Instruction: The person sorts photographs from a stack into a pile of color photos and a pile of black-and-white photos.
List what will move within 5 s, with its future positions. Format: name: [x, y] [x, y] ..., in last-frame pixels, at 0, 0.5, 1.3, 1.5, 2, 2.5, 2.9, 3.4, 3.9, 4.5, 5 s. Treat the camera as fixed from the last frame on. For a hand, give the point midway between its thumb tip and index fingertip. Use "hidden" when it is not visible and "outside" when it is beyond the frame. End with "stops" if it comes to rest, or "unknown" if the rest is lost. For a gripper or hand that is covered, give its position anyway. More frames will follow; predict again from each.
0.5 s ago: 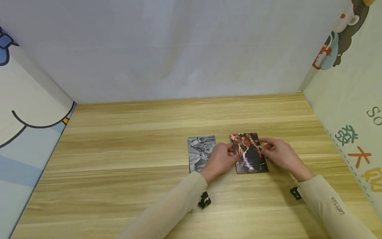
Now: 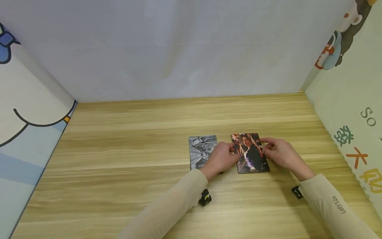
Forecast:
left hand: [232, 153] [231, 155] [229, 155] [229, 154] [233, 148] [226, 144] [212, 142] [189, 141] [185, 143] [186, 145] [186, 147]
right hand: [255, 143] [255, 143] [254, 143] [255, 144] [254, 142] [250, 138] [246, 138] [232, 140] [223, 141] [216, 142] [214, 144]

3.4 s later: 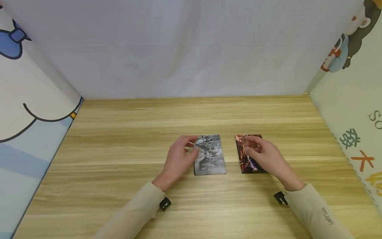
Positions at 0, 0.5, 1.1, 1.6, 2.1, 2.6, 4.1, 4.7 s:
black-and-white group photo: [209, 155] [209, 155] [209, 155] [209, 155] [209, 155] [209, 155] [204, 154] [199, 152]
left hand: [195, 142] [190, 144] [190, 146] [191, 148] [189, 153] [189, 153] [187, 147] [181, 144]
right hand: [239, 142] [229, 142] [222, 144] [220, 145] [218, 146] [217, 146] [215, 145] [211, 144]

